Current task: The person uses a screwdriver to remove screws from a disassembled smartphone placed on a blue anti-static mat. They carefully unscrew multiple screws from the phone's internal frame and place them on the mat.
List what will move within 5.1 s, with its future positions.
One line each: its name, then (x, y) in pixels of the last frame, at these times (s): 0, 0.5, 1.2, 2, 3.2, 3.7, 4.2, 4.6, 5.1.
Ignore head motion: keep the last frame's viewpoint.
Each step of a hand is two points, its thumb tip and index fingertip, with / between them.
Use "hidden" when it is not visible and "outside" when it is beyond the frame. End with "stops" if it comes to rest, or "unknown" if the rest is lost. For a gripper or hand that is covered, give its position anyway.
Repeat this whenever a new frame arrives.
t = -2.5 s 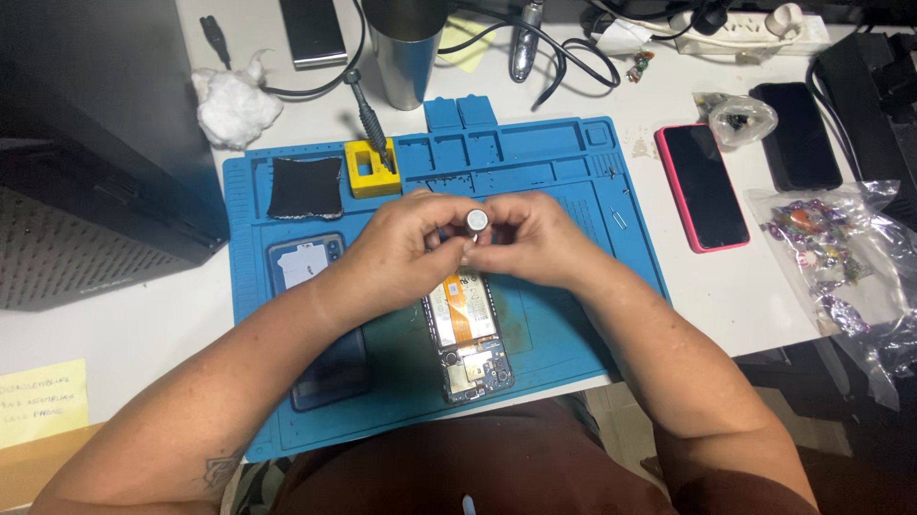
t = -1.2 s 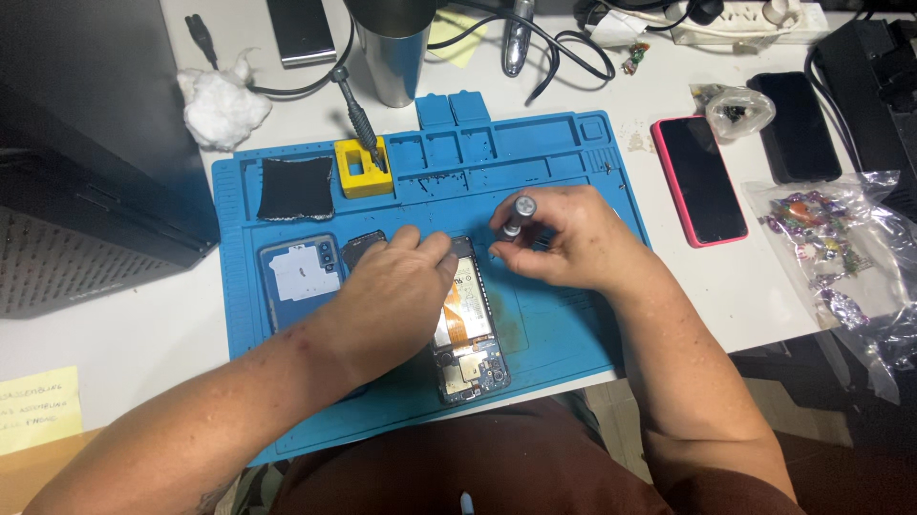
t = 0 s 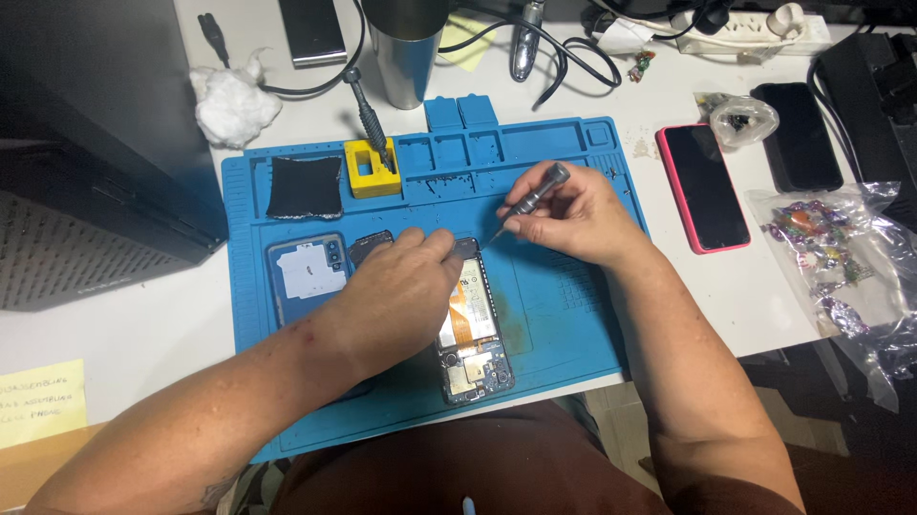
silver precision screwdriver: (529, 203) (524, 206) (524, 208) (524, 210) (528, 215) (525, 218) (522, 222) (511, 228) (504, 227)
left hand: (443, 275)/(457, 268) (444, 273)/(460, 266) (445, 273)/(460, 265) (446, 278)/(477, 250) (440, 272)/(469, 249) (440, 273)/(471, 253) (441, 271)/(471, 251) (476, 229)/(484, 207) (501, 237)/(504, 229)
right hand: (505, 226)/(509, 200) (499, 233)/(502, 207) (500, 236)/(503, 211) (502, 236)/(503, 212) (503, 242)/(508, 219) (501, 244)/(505, 220) (503, 242)/(504, 221) (484, 245)/(483, 232) (472, 264)/(483, 239)

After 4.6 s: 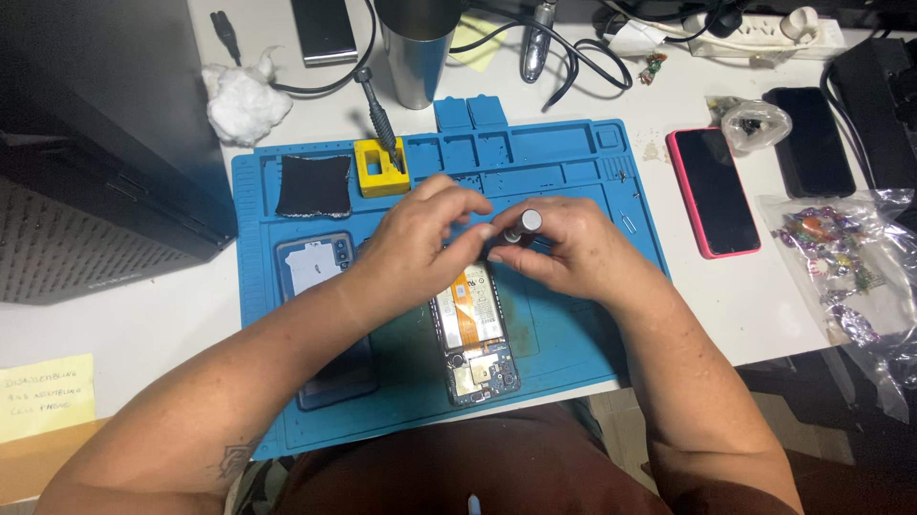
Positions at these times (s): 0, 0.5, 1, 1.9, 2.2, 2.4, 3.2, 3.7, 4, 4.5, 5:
silver precision screwdriver: (519, 230) (512, 229) (503, 214) (510, 225) (505, 226) (510, 234) (408, 125) (412, 128) (416, 133) (392, 106) (426, 142)
opened smartphone with exposed battery: (471, 323) (471, 323) (471, 323) (471, 323) (471, 323) (471, 323) (471, 323) (477, 323) (492, 313) (498, 266) (466, 324)
left hand: (484, 231)/(493, 208) (509, 238)/(511, 231) (504, 228)/(501, 220) (504, 236)/(509, 233) (508, 239)/(506, 234) (503, 241)/(514, 240) (409, 137)/(438, 126) (411, 144)/(440, 131) (418, 150)/(445, 138) (393, 126)/(421, 111) (427, 152)/(454, 142)
right hand: (492, 246)/(491, 234) (479, 266)/(491, 241) (481, 244)/(509, 228) (490, 257)/(502, 243) (485, 250)/(514, 237) (482, 263)/(488, 237) (504, 319)/(437, 317) (490, 314)/(442, 327) (495, 318)/(477, 326) (485, 284)/(485, 251) (459, 322)/(460, 285)

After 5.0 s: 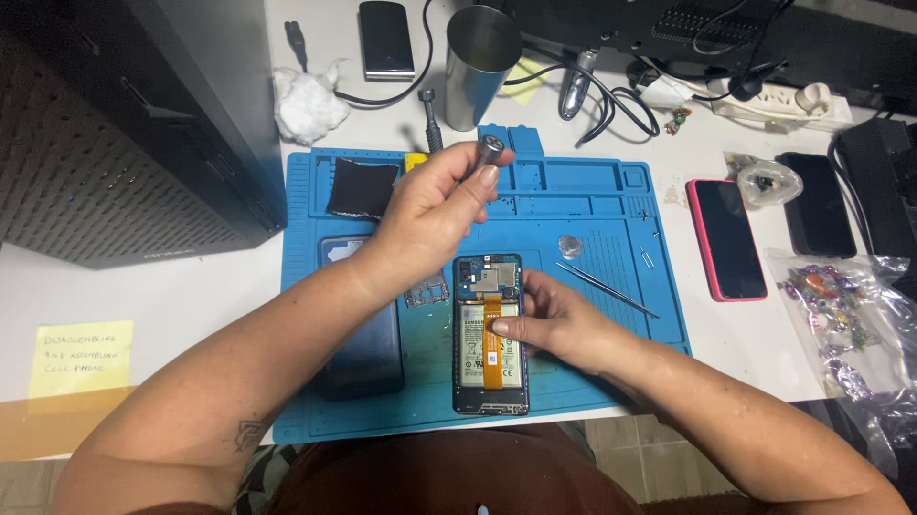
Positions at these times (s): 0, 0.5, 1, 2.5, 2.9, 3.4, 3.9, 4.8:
silver precision screwdriver: (484, 159) (518, 217) (575, 205) (545, 246) (548, 238) (521, 258) stops
black motherboard cover plate: (427, 289) (425, 286) (424, 285) (500, 313) (490, 266) (478, 277) stops
left hand: (485, 168)/(508, 162) (522, 222)/(540, 221) (426, 278)/(446, 258) (494, 273)/(514, 286) (458, 228)/(482, 214) (453, 269)/(462, 264) (452, 259)/(460, 254) (452, 260)/(457, 260)
right hand: (484, 330)/(485, 296) (509, 278)/(510, 232) (562, 201)/(550, 212) (503, 275)/(502, 259) (514, 262)/(522, 266) (498, 270)/(517, 281) (501, 267)/(521, 282) (494, 268)/(510, 265)

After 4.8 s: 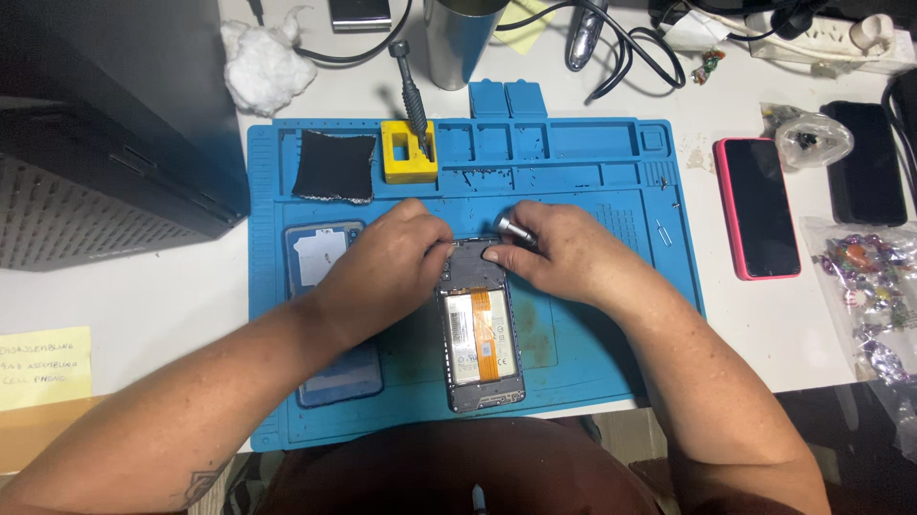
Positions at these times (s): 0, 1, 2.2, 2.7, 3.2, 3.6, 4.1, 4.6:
silver precision screwdriver: (520, 233) (518, 233) (562, 175) (571, 176) (539, 168) stops
left hand: (442, 242)/(448, 242) (449, 256)/(450, 238) (444, 265)/(453, 238) (477, 303)/(478, 295) (482, 309)/(476, 294) (480, 326)/(475, 295) (480, 327)/(480, 299) (478, 324)/(484, 304)
right hand: (491, 250)/(509, 245) (491, 270)/(503, 248) (540, 167)/(530, 185) (543, 173)/(542, 180) (520, 165)/(513, 175) stops

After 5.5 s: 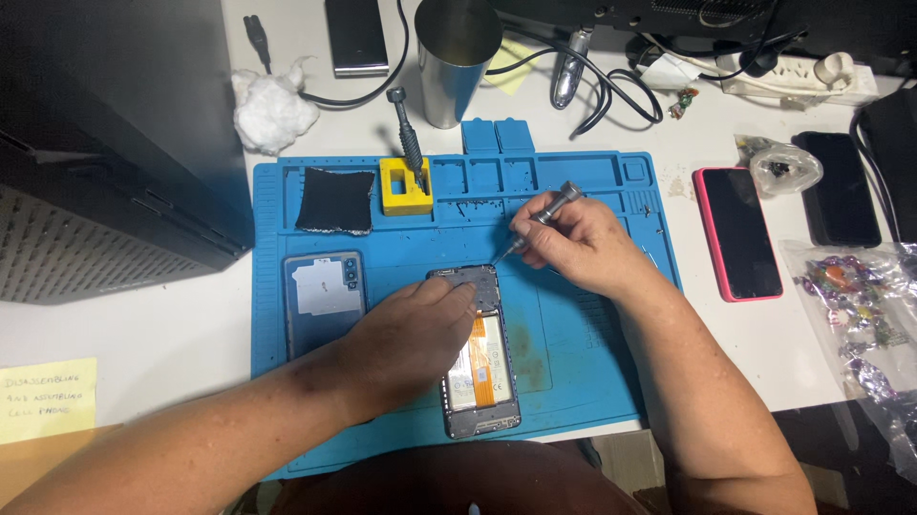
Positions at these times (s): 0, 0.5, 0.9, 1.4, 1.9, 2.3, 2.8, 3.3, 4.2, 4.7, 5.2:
left hand: (477, 347)/(474, 341) (470, 344)/(468, 330) (468, 343)/(470, 327) (476, 337)/(467, 332) (476, 342)/(472, 332) (474, 342)/(472, 330) (471, 341)/(469, 329) (468, 341)/(469, 333) (475, 346)/(470, 332) (473, 336)/(469, 325) (476, 346)/(480, 323)

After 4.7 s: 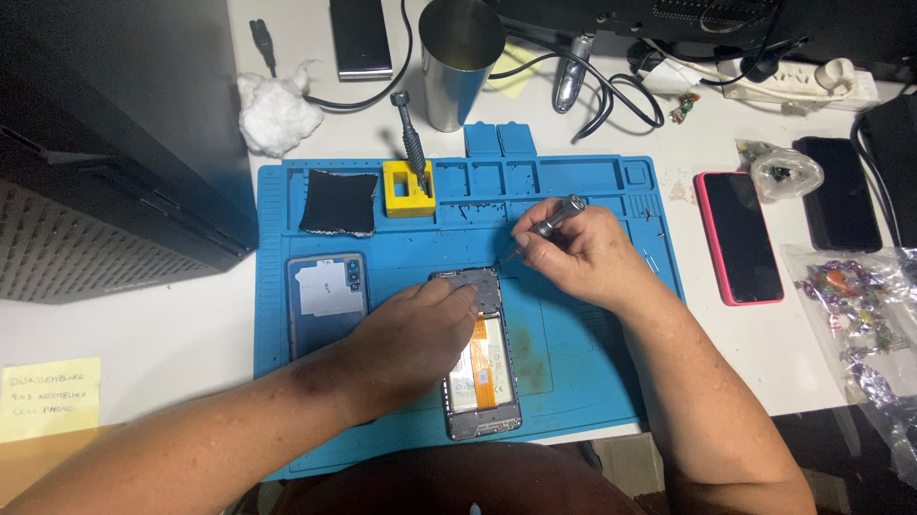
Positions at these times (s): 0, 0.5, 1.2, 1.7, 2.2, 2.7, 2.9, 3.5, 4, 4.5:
silver precision screwdriver: (545, 227) (546, 228) (544, 230) (534, 240) (526, 246) (529, 246) (531, 244) (513, 246) (528, 239) (518, 238)
left hand: (474, 338)/(470, 327) (478, 347)/(482, 325) (479, 344)/(482, 330) (477, 343)/(471, 332) (472, 327)/(468, 332) (529, 266)/(523, 252) (524, 255)/(529, 252) (528, 256)/(522, 258) (523, 248)/(529, 243) (523, 250)/(520, 251)
right hand: (522, 231)/(516, 234) (521, 234)/(517, 235) (520, 235)/(515, 239) (510, 253)/(505, 242) (495, 261)/(507, 246) (491, 266)/(525, 262) (504, 279)/(501, 224) (496, 274)/(512, 265) (500, 264)/(521, 248) (491, 270)/(519, 252)

